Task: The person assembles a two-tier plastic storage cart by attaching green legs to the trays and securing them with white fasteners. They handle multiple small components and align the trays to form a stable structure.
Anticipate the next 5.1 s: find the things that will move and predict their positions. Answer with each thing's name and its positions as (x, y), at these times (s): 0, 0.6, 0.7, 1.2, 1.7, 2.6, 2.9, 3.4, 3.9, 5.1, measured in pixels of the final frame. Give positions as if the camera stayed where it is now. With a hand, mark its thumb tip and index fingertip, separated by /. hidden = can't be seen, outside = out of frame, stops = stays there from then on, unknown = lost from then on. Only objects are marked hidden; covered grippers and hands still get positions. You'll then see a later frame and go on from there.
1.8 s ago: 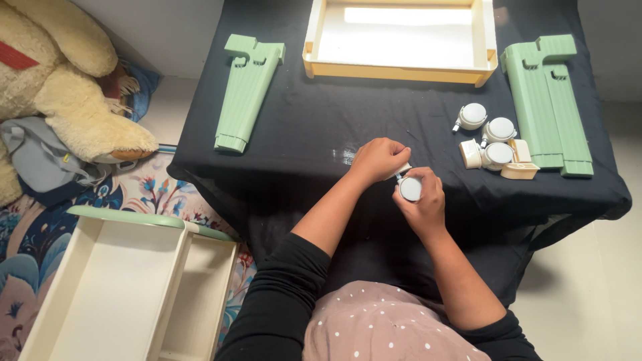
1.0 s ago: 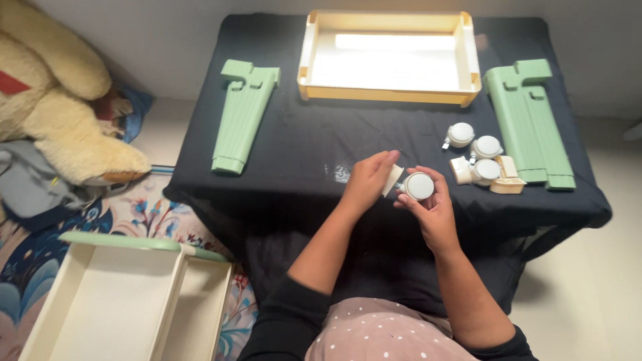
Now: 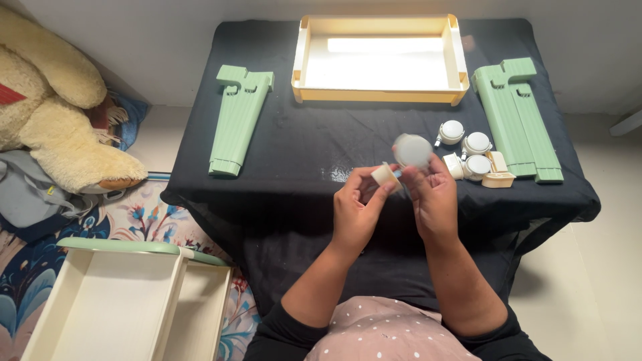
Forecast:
white caster wheel: (412, 152) (411, 149) (411, 147) (407, 140) (409, 137) (446, 136) (449, 142) stops
cream plastic fastener: (385, 178) (390, 177) (392, 175) (396, 162) (386, 168) (388, 178) (401, 176) (439, 164) hidden (436, 169)
bunch of cream fasteners: (498, 171) (498, 171) (498, 171) (498, 171) (498, 171) (498, 171) (498, 171) (499, 168) (491, 168) (483, 175)
left hand: (390, 183)/(388, 169) (399, 178)/(394, 163) (398, 175)/(396, 160) (405, 164)/(397, 162) (383, 169)/(376, 154) (389, 176)/(385, 164) (402, 177)/(397, 162) (446, 169)/(440, 156) (463, 181)/(457, 149) (430, 165)/(433, 149)
right hand: (412, 164)/(405, 147) (416, 152)/(404, 141) (419, 152)/(406, 142) (417, 143)/(404, 138) (418, 140)/(406, 133) (447, 134)/(453, 125) (510, 157)/(516, 147) (496, 187)/(501, 176) (466, 185)/(496, 140) (501, 162)/(479, 145)

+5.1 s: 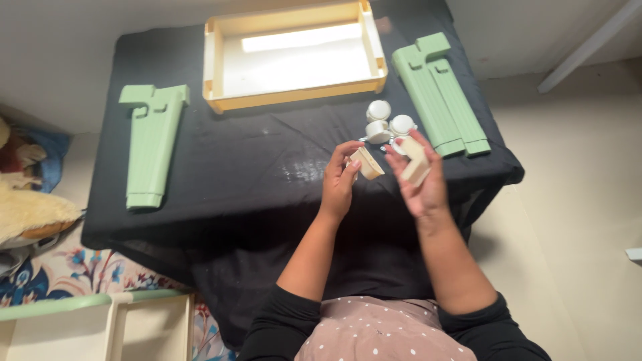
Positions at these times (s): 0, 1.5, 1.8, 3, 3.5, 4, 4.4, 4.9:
bunch of cream fasteners: (413, 162) (227, 158) (237, 159) (224, 164) (227, 166) (387, 171) (530, 210) (526, 192)
stacked pair of green legs: (152, 144) (162, 125) (163, 82) (155, 82) (166, 66) (172, 79) stops
left hand: (360, 160)/(362, 143) (184, 173)/(149, 146) (186, 135)/(155, 106) (178, 124)/(137, 101) (191, 106)/(142, 82) (346, 139)/(337, 115) (481, 118)/(457, 90) (481, 117)/(444, 96)
right hand: (428, 146)/(409, 131) (244, 136)/(233, 140) (252, 140)/(240, 142) (237, 146)/(229, 148) (240, 147)/(230, 148) (414, 164)/(396, 153) (561, 209)/(542, 194) (551, 188)/(530, 177)

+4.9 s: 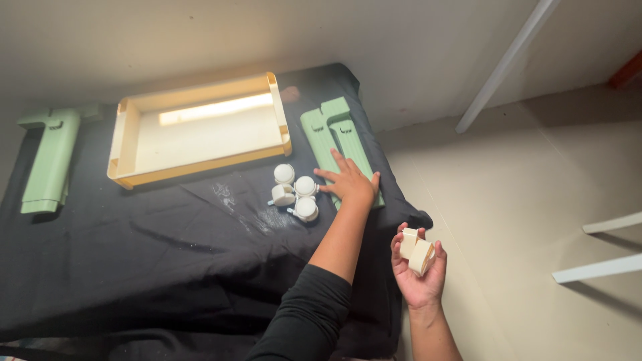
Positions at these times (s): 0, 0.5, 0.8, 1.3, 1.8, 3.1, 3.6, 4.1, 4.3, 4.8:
bunch of cream fasteners: (416, 251) (411, 251) (407, 251) (315, 252) (219, 237) (33, 271) (25, 286) (22, 284) outside outside
pair of green legs: (340, 148) (339, 146) (340, 138) (123, 172) (40, 147) (17, 166) stops
left hand: (378, 175)/(344, 157) (375, 169)/(335, 154) (375, 165)/(337, 151) (181, 201)/(127, 189) (93, 171)/(36, 151) outside/(19, 259) outside (43, 292)/outside (30, 302)/outside (174, 258)/(176, 249)
right hand: (439, 243)/(422, 232) (431, 241)/(415, 232) (427, 238)/(411, 230) (333, 233)/(317, 228) (240, 216)/(226, 216) (71, 226)/(33, 241) (79, 220)/(47, 237) (74, 226)/(46, 243) (58, 232)/(37, 244) (193, 243)/(192, 228)

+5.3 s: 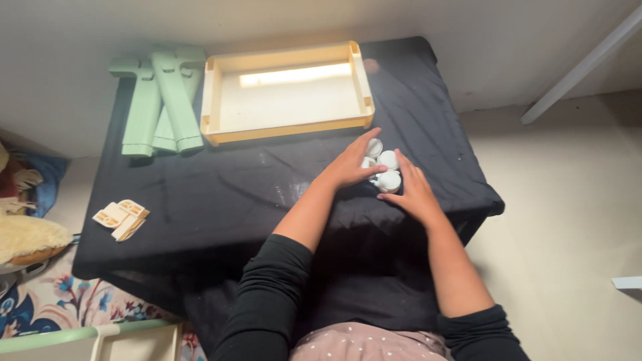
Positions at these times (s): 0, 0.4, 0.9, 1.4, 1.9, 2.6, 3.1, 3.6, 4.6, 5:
bunch of white caster wheels: (381, 165) (380, 171) (292, 175) (160, 170) (170, 184) (174, 176) stops
two-tier cart with green handles: (100, 346) (100, 346) (100, 346) (100, 346) (100, 346) (100, 346) (100, 346) (100, 346) outside outside
left hand: (388, 170)/(380, 127) (369, 145)/(382, 142) (261, 172)/(267, 154) (124, 171)/(126, 156) (118, 179)/(136, 171) (84, 199)/(104, 180) (167, 313)/(161, 301) (207, 306)/(183, 295) outside outside
right hand: (379, 199)/(398, 150) (367, 194)/(386, 153) (323, 170)/(311, 152) (191, 152)/(175, 151) (190, 149)/(181, 157) (176, 148)/(165, 156) (186, 235)/(174, 214) (315, 195)/(316, 175) outside outside

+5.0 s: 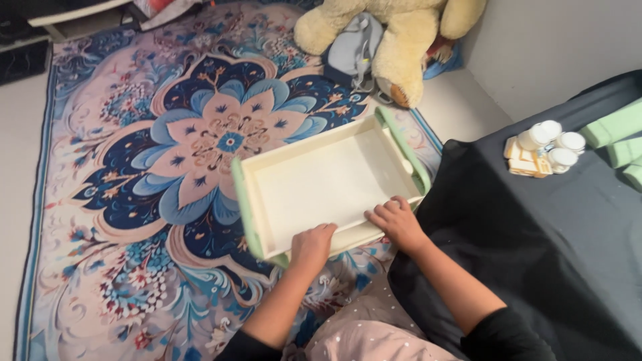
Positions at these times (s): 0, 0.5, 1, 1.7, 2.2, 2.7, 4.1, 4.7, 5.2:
cream and yellow tray: outside outside outside hidden hidden outside outside outside (450, 123)
two-tier cart with green handles: (329, 183) (312, 144) outside outside outside outside stops
left hand: (329, 234)/(336, 229) (329, 237)/(347, 215) (633, 280)/outside outside outside outside outside (550, 155)/(558, 146) (378, 216)/(376, 212)
right hand: (381, 222)/(368, 212) (409, 207)/(396, 199) outside outside outside outside (612, 332)/(627, 294) outside (517, 198)/(501, 180)

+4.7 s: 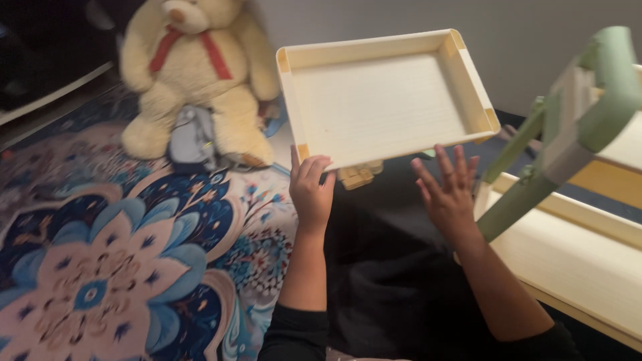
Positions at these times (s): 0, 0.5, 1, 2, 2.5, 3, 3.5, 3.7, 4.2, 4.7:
cream and yellow tray: (384, 100) (262, 172) (236, 255) (245, 267) stops
two-tier cart with green handles: (572, 191) (572, 191) (572, 191) (572, 191) (572, 191) (572, 191) outside outside (631, 156) (612, 133)
left hand: (333, 169)/(329, 163) (233, 275)/(225, 274) (222, 324)/(216, 321) (245, 343)/(242, 334) (338, 275)/(321, 251) (527, 324)/(554, 302) (500, 270)/(515, 272) (490, 227)/(510, 228) (466, 187)/(486, 181) (556, 174)/(543, 152)
right hand: (418, 182)/(414, 162) (340, 206)/(321, 198) (305, 267)/(285, 262) (295, 299)/(276, 277) (404, 284)/(418, 261) (596, 351)/outside (629, 357)/outside (580, 323)/outside (493, 252)/(579, 257) (460, 243)/(521, 231)

